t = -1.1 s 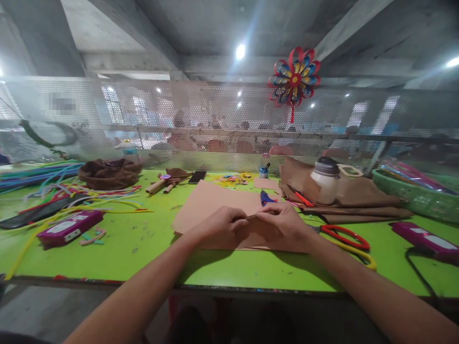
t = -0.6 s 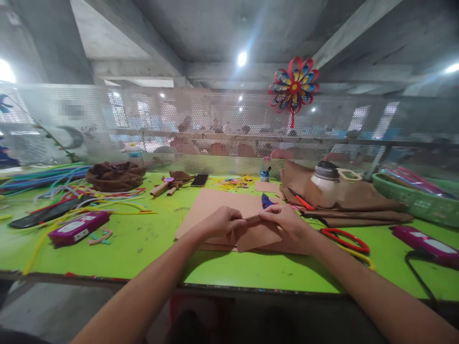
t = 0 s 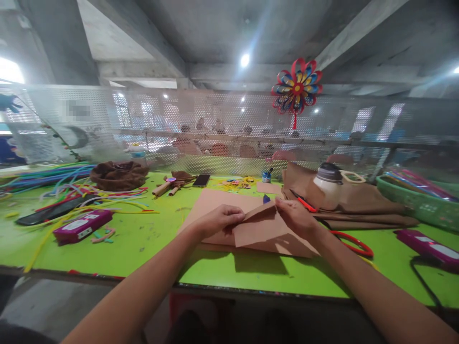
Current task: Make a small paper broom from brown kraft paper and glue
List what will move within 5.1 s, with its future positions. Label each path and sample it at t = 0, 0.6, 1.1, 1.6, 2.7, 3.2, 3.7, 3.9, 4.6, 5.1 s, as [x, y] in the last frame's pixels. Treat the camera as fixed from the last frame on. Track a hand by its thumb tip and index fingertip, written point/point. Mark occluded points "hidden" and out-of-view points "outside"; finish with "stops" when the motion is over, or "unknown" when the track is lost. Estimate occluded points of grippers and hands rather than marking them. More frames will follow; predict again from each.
small pleated brown kraft paper piece: [256, 225] [260, 227] [255, 246] [250, 242] [250, 242] [251, 241] [250, 242] [250, 241] [241, 237] [247, 234]
left hand: [247, 217]/[238, 227] [256, 239]/[260, 247] [249, 228]/[248, 229] [244, 234]/[245, 231] [239, 234]/[243, 234] [231, 238]/[242, 237] [237, 239]/[242, 239] [233, 239]/[242, 238] [244, 225]/[234, 234] [248, 224]/[245, 232]
right hand: [274, 201]/[268, 212] [267, 230]/[259, 226] [252, 234]/[255, 239] [256, 235]/[255, 235] [267, 236]/[263, 239] [270, 236]/[266, 239] [264, 239]/[264, 239] [264, 239]/[266, 239] [257, 223]/[253, 222] [259, 216]/[253, 206]

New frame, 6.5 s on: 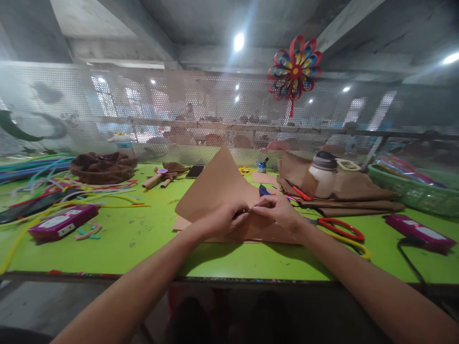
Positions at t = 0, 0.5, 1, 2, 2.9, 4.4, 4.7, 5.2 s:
small pleated brown kraft paper piece: [251, 222] [253, 222] [253, 217] [253, 219] [242, 230] stops
left hand: [249, 216]/[249, 218] [248, 217]/[241, 223] [247, 211]/[244, 222] [244, 204]/[247, 206] [241, 223]/[239, 226] [229, 228]/[240, 226] [227, 226]/[241, 226] [225, 225]/[241, 227]
right hand: [254, 212]/[254, 211] [255, 206]/[257, 208] [261, 198]/[260, 204] [258, 213]/[251, 212] [245, 224]/[244, 223] [258, 230]/[249, 227] stops

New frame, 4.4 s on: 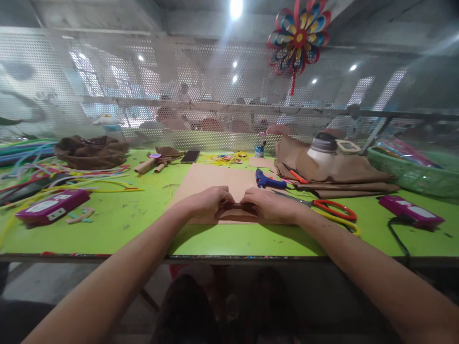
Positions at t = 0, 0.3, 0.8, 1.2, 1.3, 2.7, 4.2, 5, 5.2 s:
small pleated brown kraft paper piece: [237, 212] [238, 212] [236, 212] [229, 211] [227, 211] [243, 197] [242, 197] [244, 204] [244, 202]
left hand: [223, 211]/[234, 208] [221, 209]/[235, 208] [219, 208]/[235, 210] [218, 203]/[234, 195] [222, 196]/[232, 197] [238, 197]/[241, 197] [231, 197]/[232, 202] [240, 201]/[239, 205] [238, 200]/[232, 206]
right hand: [252, 212]/[242, 210] [252, 213]/[241, 210] [253, 213]/[242, 210] [246, 212]/[239, 204] [243, 211]/[237, 203] [247, 191]/[247, 193] [250, 191]/[251, 192] [246, 196]/[247, 200] [246, 194]/[251, 199]

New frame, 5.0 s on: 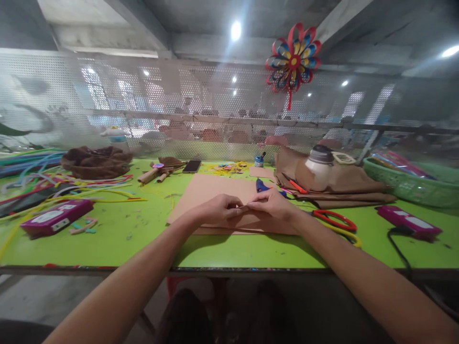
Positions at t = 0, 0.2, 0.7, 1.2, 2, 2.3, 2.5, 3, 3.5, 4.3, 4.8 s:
small pleated brown kraft paper piece: [247, 214] [246, 212] [249, 197] [254, 210] [236, 221] stops
left hand: [242, 211]/[241, 214] [240, 210]/[235, 216] [241, 204]/[232, 212] [246, 216]/[252, 225] [228, 216]/[226, 219] [235, 218]/[236, 217] [236, 219]/[235, 219] [226, 217]/[234, 221] [219, 218]/[235, 219] [233, 219]/[232, 221] [228, 223]/[237, 221]
right hand: [248, 206]/[249, 210] [248, 204]/[253, 209] [265, 189]/[255, 193] [257, 208]/[250, 207] [245, 218]/[244, 219] [241, 218]/[241, 219] [241, 219]/[241, 220] [248, 219]/[246, 221] [255, 224]/[250, 223] [245, 219]/[244, 221] [255, 225]/[250, 227]

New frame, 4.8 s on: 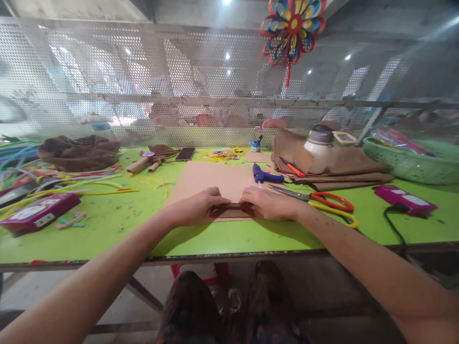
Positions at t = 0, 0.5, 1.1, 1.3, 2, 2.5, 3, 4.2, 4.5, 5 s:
small pleated brown kraft paper piece: [233, 209] [230, 210] [230, 204] [233, 199] [239, 195] [237, 200] [238, 197] [242, 192] [242, 192] [246, 185]
left hand: [223, 211]/[233, 208] [227, 205]/[229, 208] [239, 192]/[240, 204] [241, 191]/[240, 201] [241, 191]/[242, 195] [240, 196]/[236, 206] [243, 195]/[242, 198] [240, 194]/[234, 204] [236, 193]/[230, 203] [239, 192]/[237, 199]
right hand: [251, 211]/[246, 213] [247, 208]/[244, 208] [244, 192]/[237, 192] [248, 190]/[238, 187] [246, 183]/[251, 192] [247, 184]/[254, 196] [244, 192]/[242, 192] [253, 180]/[253, 183] [253, 178]/[253, 183] [258, 181]/[247, 177]

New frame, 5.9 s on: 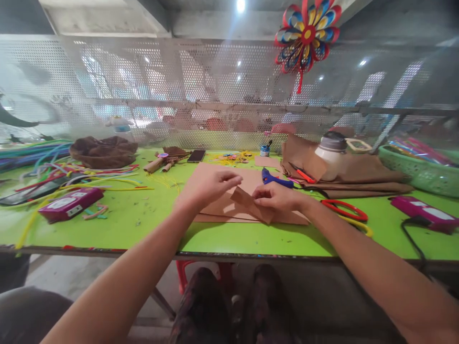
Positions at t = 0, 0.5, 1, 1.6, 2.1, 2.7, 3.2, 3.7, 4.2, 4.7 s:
small pleated brown kraft paper piece: [252, 204] [244, 209] [245, 211] stops
left hand: [242, 182]/[244, 185] [243, 205]/[240, 206] [239, 207]/[240, 207] [243, 210]/[243, 212] [243, 209]/[240, 213] [240, 209]/[240, 212] [235, 210]/[239, 213] [231, 209]/[239, 212] stops
right hand: [257, 205]/[253, 206] [251, 207]/[248, 208] [250, 209]/[249, 209] [249, 210]/[248, 212] [247, 211]/[248, 212] [250, 211]/[249, 212] [254, 212]/[250, 212] [254, 212]/[251, 212] [260, 214]/[258, 215] [260, 215]/[259, 216]

